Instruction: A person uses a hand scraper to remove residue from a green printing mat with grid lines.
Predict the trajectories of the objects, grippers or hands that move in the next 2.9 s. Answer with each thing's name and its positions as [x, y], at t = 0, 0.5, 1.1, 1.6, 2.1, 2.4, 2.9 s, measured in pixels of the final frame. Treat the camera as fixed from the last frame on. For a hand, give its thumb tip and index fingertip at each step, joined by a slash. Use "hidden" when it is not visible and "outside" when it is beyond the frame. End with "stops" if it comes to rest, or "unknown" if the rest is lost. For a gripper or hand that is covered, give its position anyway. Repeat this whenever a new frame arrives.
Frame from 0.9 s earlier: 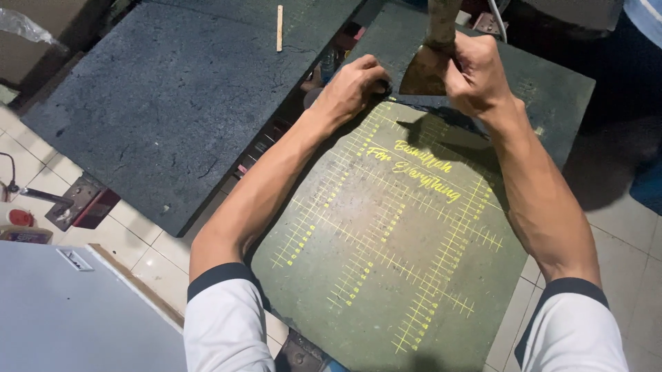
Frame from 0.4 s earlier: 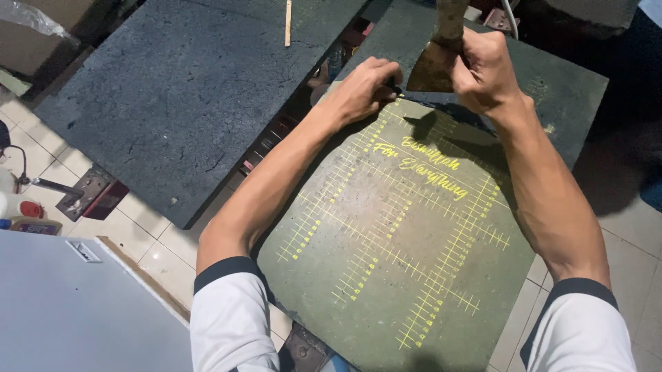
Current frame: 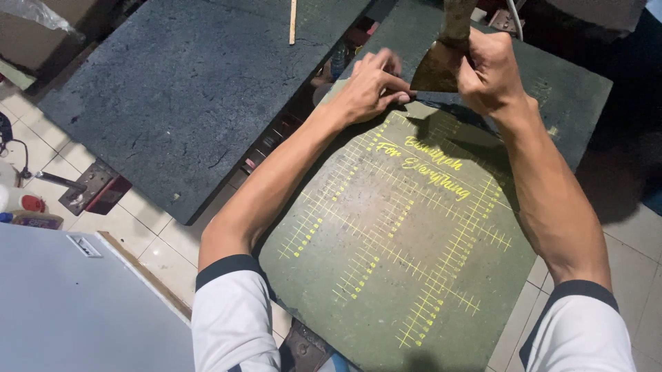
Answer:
dark rolled strip of residue: [403, 95] [409, 96] [416, 97] [419, 103] [430, 105] [440, 113] [444, 102]
left hand: [408, 97]/[410, 89] [419, 100]/[411, 99] [411, 98]/[418, 92] [417, 95]/[426, 94] [426, 108]/[442, 99] [443, 120]/[465, 95] [443, 105]/[441, 109]
right hand: [459, 51]/[461, 65] [445, 48]/[451, 62] [453, 44]/[455, 59] [461, 46]/[456, 58] [451, 44]/[468, 64] [452, 47]/[472, 64] [457, 44]/[471, 59]

